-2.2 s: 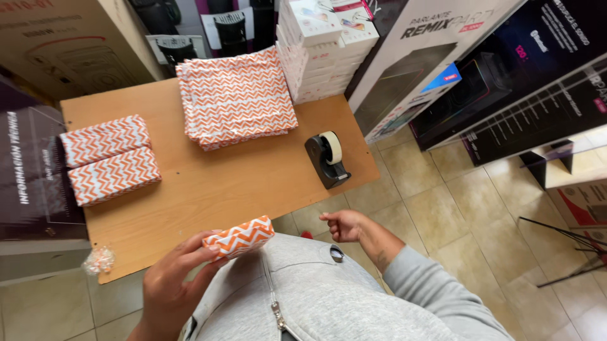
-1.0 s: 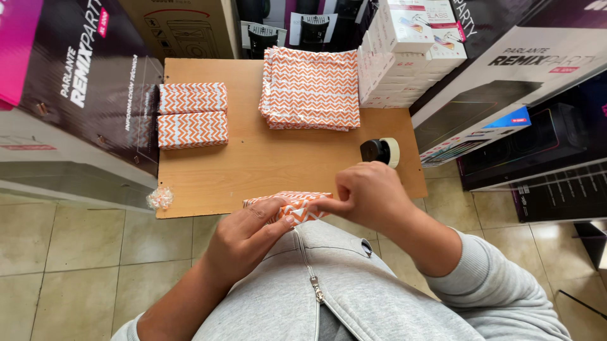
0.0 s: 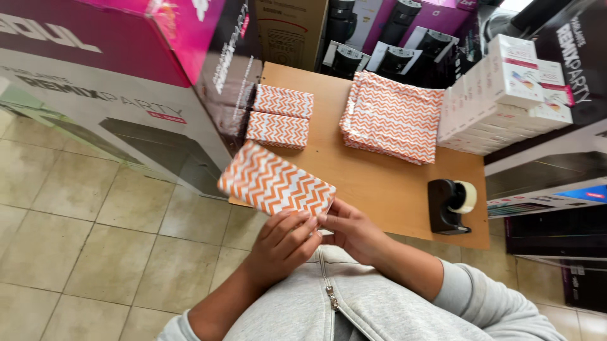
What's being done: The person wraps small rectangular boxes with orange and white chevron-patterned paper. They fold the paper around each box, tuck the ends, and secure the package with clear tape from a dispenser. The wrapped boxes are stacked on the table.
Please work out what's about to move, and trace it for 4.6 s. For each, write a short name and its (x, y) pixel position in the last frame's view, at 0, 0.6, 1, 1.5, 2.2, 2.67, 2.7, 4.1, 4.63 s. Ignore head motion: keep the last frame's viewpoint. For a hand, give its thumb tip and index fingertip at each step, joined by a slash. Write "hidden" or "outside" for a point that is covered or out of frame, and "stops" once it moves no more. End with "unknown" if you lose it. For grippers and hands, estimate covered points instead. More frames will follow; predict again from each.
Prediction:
small box wrapped in orange chevron paper: (277, 184) (296, 104) (284, 101) stops
white tempered-glass screen protector box: (518, 73) (518, 73) (518, 73) (518, 73) (518, 77) (550, 134) (546, 150) (347, 207) (355, 204)
sheet of orange chevron wrapping paper: (394, 116) (394, 116) (394, 116) (394, 116) (394, 116) (394, 122) (392, 123) (358, 197) (351, 189)
left hand: (315, 239)/(319, 236) (221, 246)/(226, 236) (196, 248)/(202, 235) (205, 242)/(212, 230) (309, 217)/(315, 211) (354, 127)/(344, 116) (356, 126)/(344, 114) (326, 229)/(330, 230) (336, 210)/(333, 206)
right hand: (320, 218)/(311, 204) (327, 110)/(324, 103) (315, 107)/(315, 103) (313, 123)/(308, 132) (490, 96)/(549, 79) (533, 167)/(582, 140) (533, 183)/(579, 154) (357, 237)/(358, 201) (397, 216)/(397, 203)

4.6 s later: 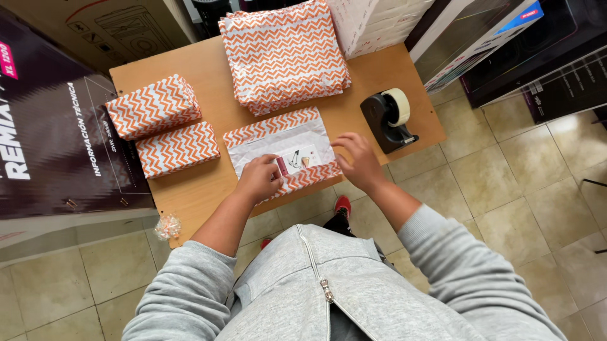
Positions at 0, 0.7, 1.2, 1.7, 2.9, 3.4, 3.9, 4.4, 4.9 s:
white tempered-glass screen protector box: (297, 162) (294, 164) (293, 166) (292, 168) (291, 170) (295, 171) (293, 173) (292, 187) (298, 171)
sheet of orange chevron wrapping paper: (281, 154) (282, 158) (283, 156) (285, 156) (282, 156) (281, 158) (280, 159) (287, 169) (297, 173)
left hand: (281, 180)/(276, 178) (281, 180)/(274, 162) (283, 184)/(276, 163) (285, 183)/(277, 163) (286, 185)/(278, 164) (286, 186)/(278, 167) (286, 189)/(278, 168) (271, 166)/(264, 148) (274, 158)/(272, 159)
right hand: (338, 156)/(331, 144) (325, 170)/(332, 148) (334, 166)/(342, 145) (402, 139)/(403, 129) (292, 178)/(298, 175) (305, 174)/(325, 162) (315, 177)/(316, 162) (308, 193)/(291, 182) (310, 182)/(305, 173)

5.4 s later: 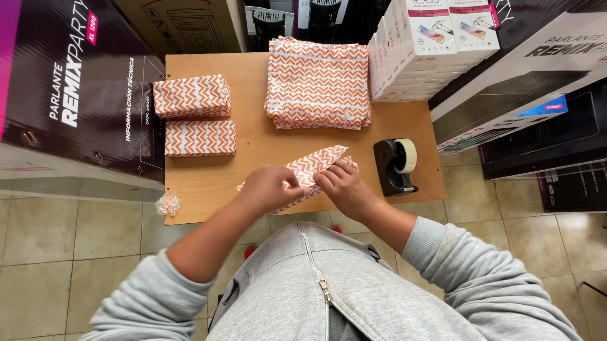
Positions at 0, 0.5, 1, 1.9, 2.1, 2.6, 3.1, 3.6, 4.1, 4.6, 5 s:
white tempered-glass screen protector box: (303, 178) (288, 164) (285, 164) (271, 178) (265, 177) (273, 164) (243, 152) (212, 168) (241, 150) (283, 191) (277, 183)
sheet of orange chevron wrapping paper: (303, 175) (288, 162) (285, 162) (271, 176) (262, 174) (271, 164) (239, 150) (215, 161) (237, 146) (283, 191) (275, 183)
left hand: (303, 191)/(297, 190) (273, 165)/(271, 160) (276, 166)/(277, 169) (253, 168)/(271, 171) (234, 170)/(265, 170) (247, 179)/(261, 164) (251, 202)/(238, 176) (256, 205)/(239, 182) (257, 198)/(238, 175) (262, 192)/(275, 183) (254, 181)/(277, 178)
right hand: (323, 178)/(317, 176) (317, 171)/(309, 158) (312, 167)/(305, 164) (418, 179)/(417, 185) (419, 203)/(417, 207) (359, 175)/(356, 176) (292, 171)/(292, 167) (288, 167)/(297, 168) (288, 182)/(313, 189) (304, 154)/(328, 180) (377, 166)/(387, 193)

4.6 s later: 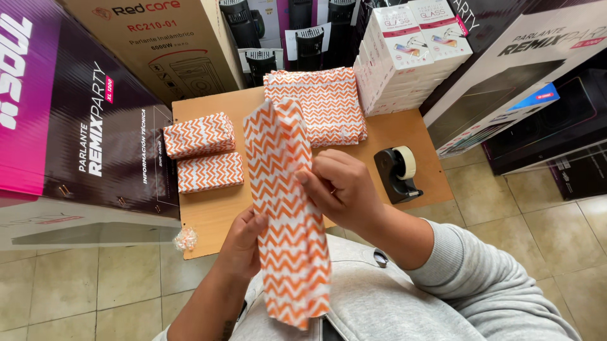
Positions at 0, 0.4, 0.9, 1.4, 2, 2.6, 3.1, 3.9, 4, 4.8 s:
white tempered-glass screen protector box: (286, 208) (281, 203) (245, 199) (231, 198) (260, 201) (265, 196) (257, 194) (254, 193) (254, 195) (257, 208)
sheet of orange chevron wrapping paper: (286, 208) (279, 203) (244, 199) (229, 198) (260, 201) (265, 195) (255, 190) (253, 190) (253, 193) (257, 208)
left hand: (268, 212)/(279, 203) (259, 203)/(281, 198) (225, 213)/(236, 209) (214, 211)/(228, 201) (253, 210)/(249, 202) (270, 222)/(253, 220) (261, 223)/(240, 221) (248, 219)/(243, 200) (244, 220)/(241, 201) (249, 227)/(252, 211)
right hand: (300, 171)/(326, 191) (372, 174)/(387, 198) (416, 198)/(416, 200) (418, 187)/(415, 195) (355, 186)/(356, 195) (284, 187)/(299, 180) (285, 189)/(290, 182) (287, 192)/(292, 188) (287, 191)/(291, 187) (282, 204)/(297, 199)

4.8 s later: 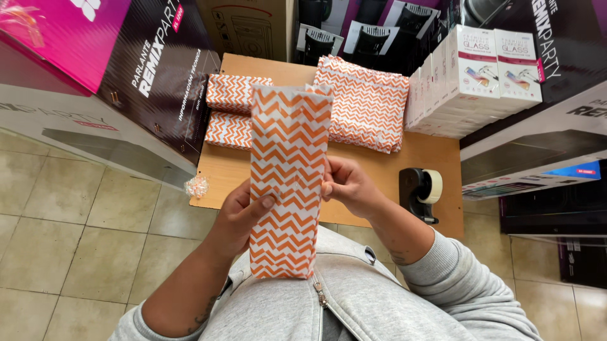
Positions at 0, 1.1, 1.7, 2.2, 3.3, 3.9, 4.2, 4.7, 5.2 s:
white tempered-glass screen protector box: (288, 183) (300, 232) (301, 234) (297, 231) (288, 226) (286, 225) (316, 221) (332, 221) (344, 223)
sheet of orange chevron wrapping paper: (288, 183) (302, 233) (303, 233) (297, 230) (288, 225) (286, 225) (316, 221) (332, 221) (344, 223)
left hand: (275, 198)/(282, 183) (267, 241)/(281, 227) (280, 238)/(282, 219) (284, 231)/(280, 209) (291, 234)/(286, 231) (284, 215)/(286, 212) (288, 232)/(306, 220) (298, 230)/(313, 225) (310, 229)/(326, 226)
right hand: (315, 187)/(328, 188) (335, 233)/(329, 222) (334, 241)/(362, 242) (320, 236)/(316, 221) (313, 232)/(310, 227) (302, 232)/(302, 219) (337, 229)/(336, 215) (439, 209)/(433, 212) (439, 212)/(432, 219)

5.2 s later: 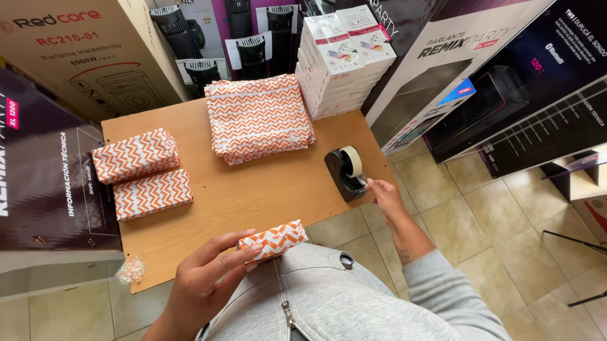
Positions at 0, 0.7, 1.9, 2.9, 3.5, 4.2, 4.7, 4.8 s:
white tempered-glass screen protector box: (273, 241) (274, 233) (268, 244) (262, 165) (259, 248) (250, 267) (241, 282) (245, 282)
sheet of orange chevron wrapping paper: (273, 241) (274, 233) (268, 244) (260, 165) (258, 244) (251, 269) (242, 284) (245, 282)
left hand: (245, 262)/(256, 252) (247, 257)/(256, 246) (241, 267)/(250, 258) (252, 266)/(249, 229) (245, 275)/(208, 243) (223, 285)/(233, 265) (218, 288)/(225, 277) (228, 289)/(212, 278)
right hand: (369, 180)/(367, 188) (332, 197)/(333, 208) (303, 217)/(321, 200) (325, 183)/(319, 165) (290, 251)/(300, 224) (285, 264)/(267, 252) (279, 275)/(257, 271) (278, 276)/(262, 262)

